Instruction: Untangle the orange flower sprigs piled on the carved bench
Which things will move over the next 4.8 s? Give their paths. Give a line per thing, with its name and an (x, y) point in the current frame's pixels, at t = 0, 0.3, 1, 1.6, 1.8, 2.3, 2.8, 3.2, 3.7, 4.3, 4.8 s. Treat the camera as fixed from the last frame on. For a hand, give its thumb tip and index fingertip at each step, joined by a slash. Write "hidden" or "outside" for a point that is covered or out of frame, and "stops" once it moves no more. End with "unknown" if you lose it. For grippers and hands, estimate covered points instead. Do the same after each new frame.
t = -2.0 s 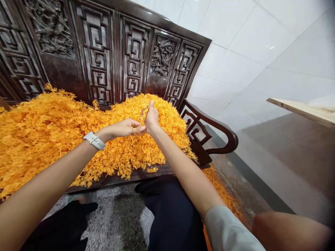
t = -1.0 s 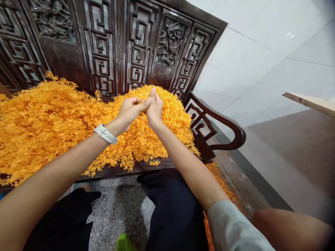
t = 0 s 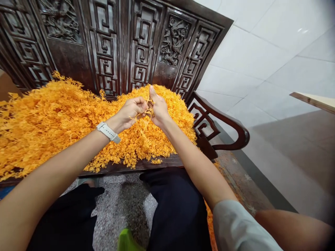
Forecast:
thin orange sprig, mostly bare stems: (145, 114) (144, 116) (137, 85) (136, 99) (139, 96) (138, 102) (135, 103) (150, 105) (149, 106) (143, 111) (150, 107)
left hand: (148, 111)/(143, 108) (148, 112)/(142, 110) (140, 94)/(139, 92) (139, 111)/(141, 100) (141, 102)/(135, 98) (145, 105)/(138, 108) (142, 87)/(133, 106) (153, 105)/(149, 111) (154, 110)/(144, 116) (154, 117)/(147, 120) (155, 110)/(152, 116)
right hand: (151, 81)/(146, 100) (152, 84)/(147, 102) (156, 87)/(153, 99) (140, 91)/(147, 102) (149, 86)/(153, 102) (143, 91)/(146, 106) (133, 98)/(143, 104) (146, 86)/(151, 100) (149, 84)/(155, 102) (142, 84)/(150, 104) (165, 75)/(162, 95)

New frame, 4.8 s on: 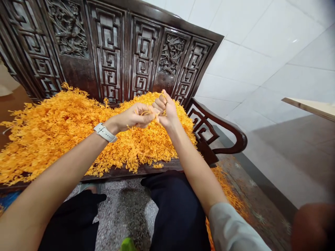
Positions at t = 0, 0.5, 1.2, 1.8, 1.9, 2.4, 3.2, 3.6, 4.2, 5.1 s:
thin orange sprig, mostly bare stems: (152, 114) (135, 102) (132, 106) (135, 95) (135, 93) (105, 81) (97, 95) (118, 92) hidden hidden
left hand: (156, 117)/(154, 122) (136, 90)/(142, 89) (135, 104)/(134, 100) (145, 88)/(141, 87) (145, 85)/(140, 84) (105, 66)/(103, 71) (96, 86)/(94, 85) (122, 84)/(122, 86) (113, 85)/(118, 82) (117, 119)/(117, 114)
right hand: (165, 85)/(163, 103) (152, 97)/(147, 107) (134, 106)/(139, 114) (143, 94)/(146, 105) (143, 94)/(146, 104) (144, 100)/(146, 100) (124, 110)/(118, 105) (135, 105)/(141, 98) (189, 111)/(177, 109) (122, 144)/(120, 145)

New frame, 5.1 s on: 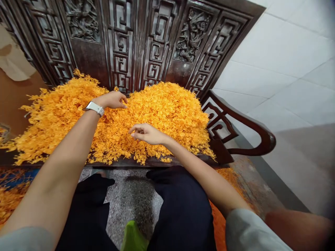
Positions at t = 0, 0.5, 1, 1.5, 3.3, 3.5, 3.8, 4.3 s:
branching orange sprig with flowers: hidden hidden hidden hidden hidden (159, 57) (171, 49) (227, 29)
left hand: (127, 109)/(127, 104) (100, 105)/(99, 97) (107, 99)/(102, 96) (116, 90)/(112, 89) unknown
right hand: (131, 135)/(129, 136) (125, 158)/(123, 160) (120, 159)/(119, 160) (126, 159)/(127, 161) unknown

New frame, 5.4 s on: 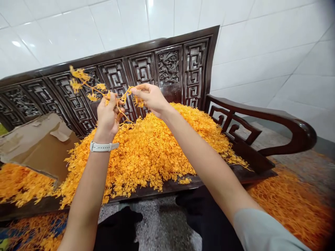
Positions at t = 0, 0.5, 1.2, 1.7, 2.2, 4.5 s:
branching orange sprig with flowers: (110, 96) (135, 104) (136, 103) (137, 110) (128, 118) (130, 103)
left hand: (116, 91)/(116, 96) (139, 112)/(137, 109) (139, 103)/(136, 106) (141, 112)/(137, 112) (131, 114)/(126, 120) (137, 103)/(133, 112)
right hand: (127, 87)/(136, 91) (146, 78)/(140, 93) (149, 79)/(141, 97) (144, 83)/(137, 103) (142, 76)/(143, 100) (125, 84)/(129, 102)

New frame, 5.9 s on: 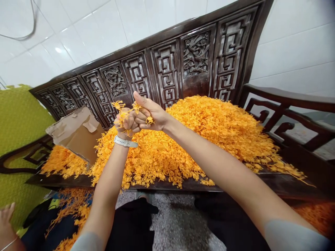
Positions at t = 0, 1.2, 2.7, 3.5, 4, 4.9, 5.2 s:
branching orange sprig with flowers: (131, 115) (138, 104) (130, 114) (131, 106) (133, 106) (91, 85) (90, 87)
right hand: (139, 82)/(148, 108) (145, 83)/(153, 100) (140, 70)/(155, 91) (161, 65)/(159, 82) (197, 40)/(176, 79) unknown

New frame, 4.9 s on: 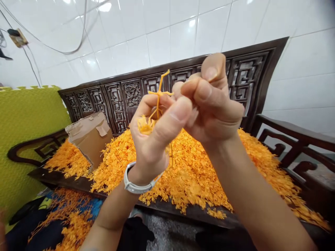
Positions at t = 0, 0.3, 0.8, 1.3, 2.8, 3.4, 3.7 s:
branching orange sprig with flowers: (157, 112) (157, 113) (151, 112) (138, 116) (142, 113) (137, 115) (140, 113)
left hand: (193, 91)/(177, 110) (196, 91)/(183, 115) unknown

